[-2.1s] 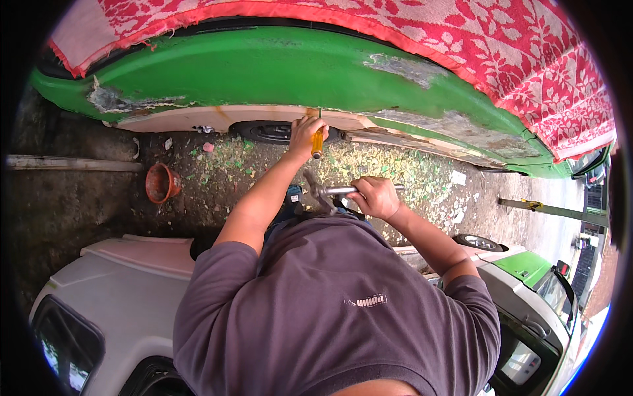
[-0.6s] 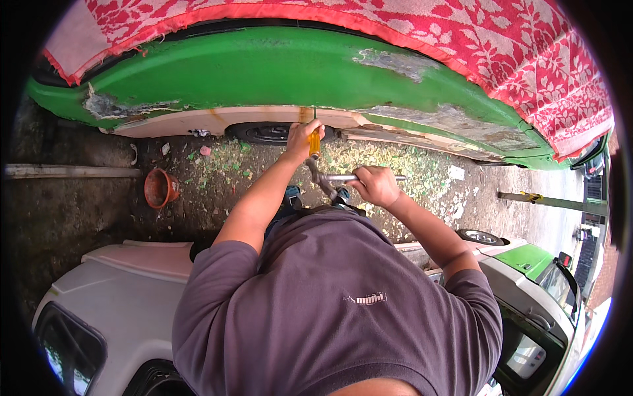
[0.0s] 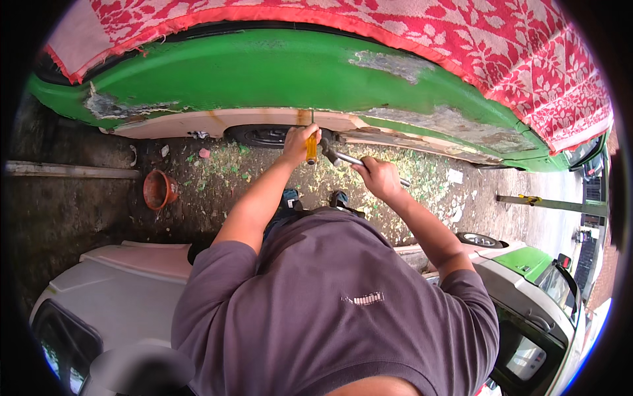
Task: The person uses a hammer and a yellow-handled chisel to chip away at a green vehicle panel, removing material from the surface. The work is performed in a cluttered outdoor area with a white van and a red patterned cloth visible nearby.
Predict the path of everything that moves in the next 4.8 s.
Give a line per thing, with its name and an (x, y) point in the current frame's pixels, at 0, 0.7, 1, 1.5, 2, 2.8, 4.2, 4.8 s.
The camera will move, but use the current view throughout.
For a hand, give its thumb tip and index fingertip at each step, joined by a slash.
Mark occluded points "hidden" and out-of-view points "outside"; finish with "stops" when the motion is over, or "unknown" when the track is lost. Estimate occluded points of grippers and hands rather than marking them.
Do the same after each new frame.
metal-handled hammer: (350, 160) (348, 171) (351, 164) (374, 163) (364, 160) (338, 180) (349, 169) (356, 179)
right hand: (353, 172)/(364, 171) (353, 181)/(366, 178) (355, 173)/(369, 174) (373, 170)/(382, 175) (365, 167)/(372, 169) (347, 184)/(354, 179) (354, 178)/(364, 176) (356, 182)/(362, 176)

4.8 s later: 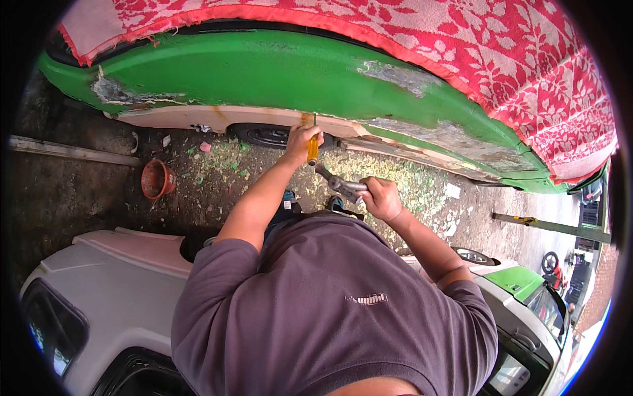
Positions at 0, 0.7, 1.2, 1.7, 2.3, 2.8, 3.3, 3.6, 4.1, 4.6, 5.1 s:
yellow-handled chisel: (314, 145) (315, 140) (317, 141) (324, 133) (331, 129) (333, 129) (333, 130) (333, 132) (329, 138) (308, 144) (311, 144)
metal-handled hammer: (354, 187) (357, 178) (348, 175) (360, 163) (373, 171) (372, 168) (376, 159) (389, 160) (388, 154) (398, 153) (403, 156)
left hand: (322, 136)/(317, 138) (324, 131)/(319, 132) (327, 133)/(322, 133) (330, 128)/(326, 128) (333, 126)/(329, 126) (335, 126)/(330, 126) (334, 124)/(331, 124) (336, 129)/(332, 129) (334, 133)/(329, 134) (319, 136)/(316, 130) (326, 141)/(319, 134)
right hand: (353, 190)/(360, 184) (358, 182)/(370, 182) (353, 180)/(365, 180) (363, 173)/(370, 174) (368, 174)/(373, 179) (365, 174)/(369, 175) (372, 170)/(377, 172) (381, 165)/(385, 164) (386, 166)/(388, 170) (397, 163)/(395, 167) (404, 166)/(401, 171)

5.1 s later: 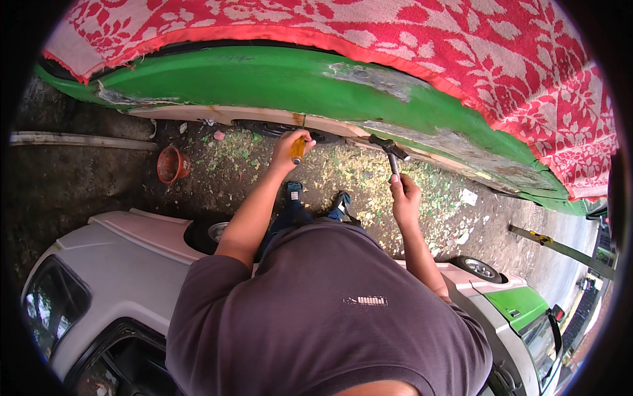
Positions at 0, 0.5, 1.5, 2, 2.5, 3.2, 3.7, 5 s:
yellow-handled chisel: (299, 146) (303, 146) (318, 145) (294, 137) (278, 131) (285, 149) (290, 146) (294, 139)
metal-handled hammer: (394, 164) (388, 158) (379, 180) (365, 170) (362, 170) (347, 173) (318, 182) (305, 180)
left hand: (315, 143)/(308, 135) (314, 145)/(311, 141) (316, 145)/(322, 143) (301, 141)/(297, 136) (294, 133)/(290, 130) (300, 150)/(289, 146) (304, 145)/(294, 142) (306, 136)/(298, 136)
right hand: (392, 176)/(391, 180) (386, 172)/(386, 180) (374, 193)/(370, 197) (362, 182)/(362, 186) (358, 184)/(359, 186) (344, 187)/(346, 189) (319, 192)/(329, 191) (307, 188)/(317, 186)

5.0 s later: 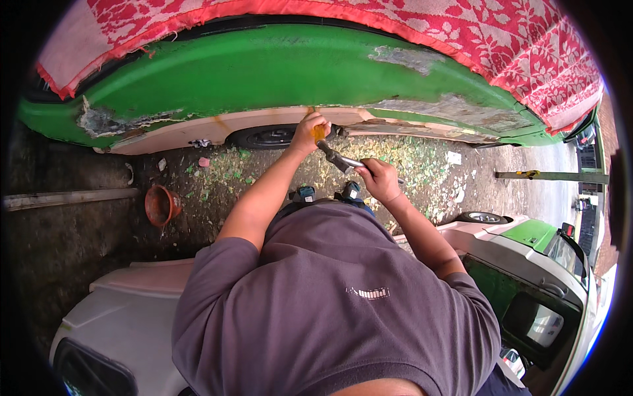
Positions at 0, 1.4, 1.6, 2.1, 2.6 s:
yellow-handled chisel: (318, 131) (331, 134) (329, 131) (331, 126) (332, 125)
metal-handled hammer: (351, 163) (362, 147) (365, 156) (368, 158) (389, 153)
right hand: (356, 170)/(362, 166) (369, 156)/(373, 157) (372, 166)/(375, 167) (370, 163)/(375, 161) (384, 164)/(385, 163)

